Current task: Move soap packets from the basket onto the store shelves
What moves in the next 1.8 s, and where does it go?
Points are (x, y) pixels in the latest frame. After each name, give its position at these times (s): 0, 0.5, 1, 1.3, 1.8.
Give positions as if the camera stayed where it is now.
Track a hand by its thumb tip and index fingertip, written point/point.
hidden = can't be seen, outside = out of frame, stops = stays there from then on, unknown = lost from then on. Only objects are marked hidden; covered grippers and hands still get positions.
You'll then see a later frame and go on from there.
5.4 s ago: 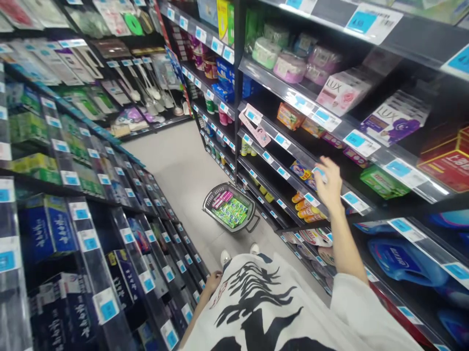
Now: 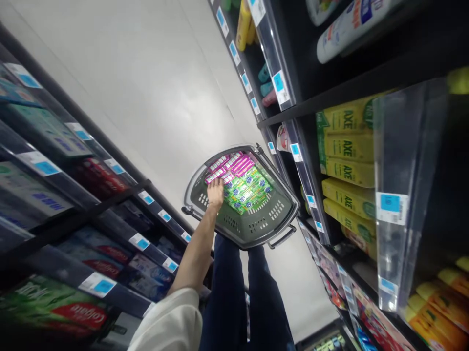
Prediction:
pink soap packet: (215, 175) (267, 294) outside outside outside
left hand: (221, 188)/(223, 180) (269, 321)/(254, 298) outside outside outside

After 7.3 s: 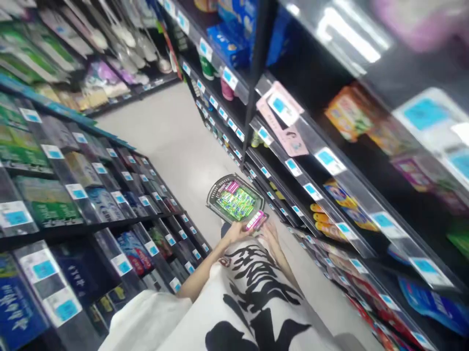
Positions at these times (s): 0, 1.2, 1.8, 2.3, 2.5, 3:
pink soap packet: (255, 222) (344, 295) (337, 290) (332, 309) (335, 314) (335, 304)
left hand: (255, 235)/(255, 230) (334, 307)/(332, 281) (331, 284)/(317, 279) (335, 320)/(323, 300) (337, 334)/(327, 314) (336, 322)/(326, 308)
right hand: (266, 225)/(268, 222) (379, 305)/(363, 281) (361, 301)/(348, 288) (351, 304)/(341, 293) (351, 306)/(338, 293) (356, 298)/(335, 280)

